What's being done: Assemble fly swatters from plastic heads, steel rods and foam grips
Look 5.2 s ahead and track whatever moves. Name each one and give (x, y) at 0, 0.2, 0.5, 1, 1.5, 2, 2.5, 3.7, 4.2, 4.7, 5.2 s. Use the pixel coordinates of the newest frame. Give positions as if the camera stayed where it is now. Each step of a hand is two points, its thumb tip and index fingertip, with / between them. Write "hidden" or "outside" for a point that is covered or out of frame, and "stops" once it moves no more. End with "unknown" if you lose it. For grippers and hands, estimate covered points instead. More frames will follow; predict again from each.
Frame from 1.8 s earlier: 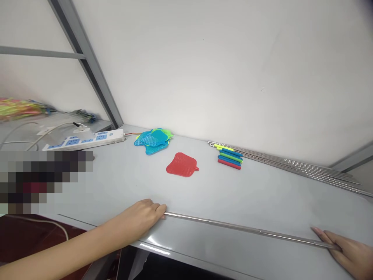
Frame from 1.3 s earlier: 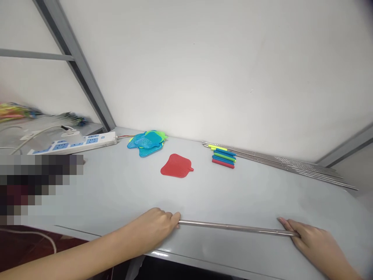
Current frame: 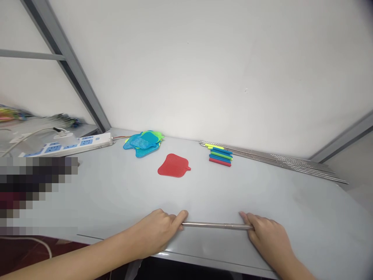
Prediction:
telescopic steel rod: (217, 226) (214, 225) (213, 226) (215, 236) (212, 232) (216, 226) (212, 244) hidden (197, 260) (201, 244) (230, 187)
left hand: (177, 226)/(182, 226) (175, 226)/(181, 226) (161, 231)/(175, 232) (168, 249)/(184, 246) (187, 233)/(181, 239) (171, 219)/(172, 228) (159, 240)/(172, 248) unknown
right hand: (246, 218)/(249, 229) (240, 217)/(243, 228) (239, 217)/(244, 231) (225, 226)/(231, 239) (232, 235)/(239, 244) (249, 236)/(251, 245) (245, 255)/(253, 272) unknown

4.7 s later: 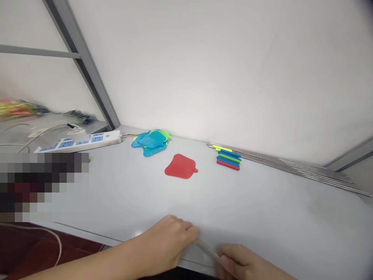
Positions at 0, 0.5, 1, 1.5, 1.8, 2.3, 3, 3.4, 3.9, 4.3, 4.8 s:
telescopic steel rod: (210, 252) (240, 192) (223, 175) (223, 181) (221, 183) (220, 185) (221, 189) (225, 184) (225, 183) (228, 188) (227, 193)
red plastic swatter head: (181, 166) (184, 165) (183, 173) (181, 170) (182, 171) (182, 170) (181, 174) (183, 174) (185, 169) (188, 175) (188, 175)
left hand: (183, 240)/(191, 249) (192, 175)/(189, 156) (192, 180)/(187, 163) (188, 161)/(183, 160) (189, 163)/(184, 162) (188, 162)/(184, 161) (186, 161)/(184, 153) (182, 162)/(183, 153) (187, 159)/(193, 165) (194, 173)/(197, 171) (195, 176)/(199, 173)
right hand: (221, 249)/(228, 273) (250, 195)/(244, 203) (228, 175)/(220, 178) (230, 184)/(223, 180) (228, 186)/(221, 183) (228, 188)/(220, 184) (229, 190)/(224, 198) (234, 187)/(227, 192) (235, 187)/(226, 185) (237, 191)/(230, 200) (236, 196)/(228, 202)

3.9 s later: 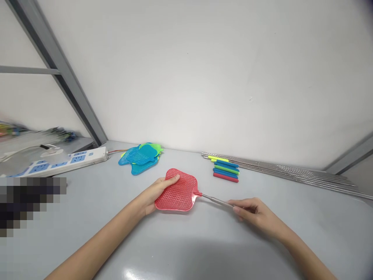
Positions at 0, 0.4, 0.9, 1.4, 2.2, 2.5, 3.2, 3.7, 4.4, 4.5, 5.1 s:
telescopic steel rod: (225, 203) (228, 210) (228, 215) (226, 221) (210, 227) (214, 219) (206, 198) (207, 202) (207, 204) (207, 204) (207, 201)
red plastic swatter head: (177, 191) (180, 198) (181, 200) (178, 197) (196, 165) (208, 160) (204, 153) (201, 158) (200, 157) (201, 157) (205, 154)
left hand: (180, 178)/(187, 183) (188, 195)/(192, 191) (190, 199)/(194, 195) (186, 199)/(192, 195) (196, 172)/(208, 171) (210, 161)/(218, 162) (207, 155)/(211, 154) (202, 159)/(207, 158) (205, 160)/(209, 161) (203, 160)/(209, 160) (208, 167)/(216, 172)
right hand: (236, 208)/(226, 205) (239, 214)/(232, 224) (239, 220)/(230, 227) (233, 221)/(230, 236) (213, 224)/(205, 226) (216, 212)/(210, 219) (210, 185)/(207, 199) (209, 185)/(208, 200) (208, 188)/(207, 201) (208, 188)/(208, 202) (209, 184)/(207, 198)

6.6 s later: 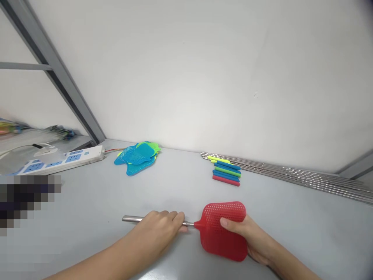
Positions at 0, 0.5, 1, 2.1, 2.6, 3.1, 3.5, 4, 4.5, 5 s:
telescopic steel rod: (157, 222) (160, 236) (192, 239) (164, 234) (165, 230) (169, 230) (172, 250) (184, 250) (188, 232) (194, 206)
red plastic swatter head: (224, 230) (228, 242) (229, 242) (231, 239) (230, 235) (232, 225) (230, 211) (226, 198) (185, 161) (157, 161)
left hand: (184, 226)/(177, 232) (186, 239)/(181, 250) (193, 240)/(181, 258) (190, 239)/(184, 248) (192, 235)/(186, 244) (195, 230)/(190, 237) (201, 231)/(197, 245) (207, 223)/(207, 242) (187, 189)/(193, 199) (178, 181)/(185, 185)
right hand: (223, 219)/(214, 217) (221, 227)/(217, 233) (223, 229)/(218, 233) (226, 223)/(219, 224) (225, 221)/(219, 222) (234, 208)/(226, 215) (240, 199)/(231, 201) (244, 190)/(236, 189) (246, 186)/(238, 181) (241, 189)/(234, 186)

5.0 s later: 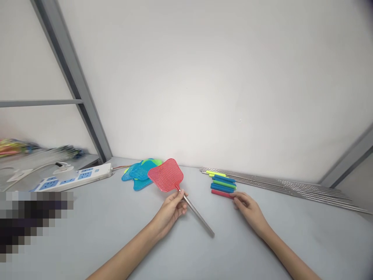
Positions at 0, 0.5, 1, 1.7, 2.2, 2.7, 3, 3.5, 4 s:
telescopic steel rod: (198, 214) (200, 207) (197, 199) (196, 194) (196, 193) (195, 194) stops
red plastic swatter head: (166, 175) (161, 181) (155, 188) (153, 189) (152, 189) (151, 190) (150, 190) (149, 188) (150, 185)
red foam grip: (223, 194) (227, 195) (224, 201) (228, 201) (228, 200) (227, 201) (227, 200) (227, 201) (225, 205)
left hand: (184, 191)/(189, 195) (184, 194)/(188, 193) (179, 191)/(180, 190) (177, 189)/(177, 188) stops
right hand: (237, 198)/(231, 196) (236, 200)/(231, 197) (236, 202)/(231, 201) (236, 202)/(232, 202) (237, 202)/(232, 201) (237, 203)/(232, 200) (237, 204)/(232, 200) (236, 205)/(232, 201) (236, 206)/(230, 207)

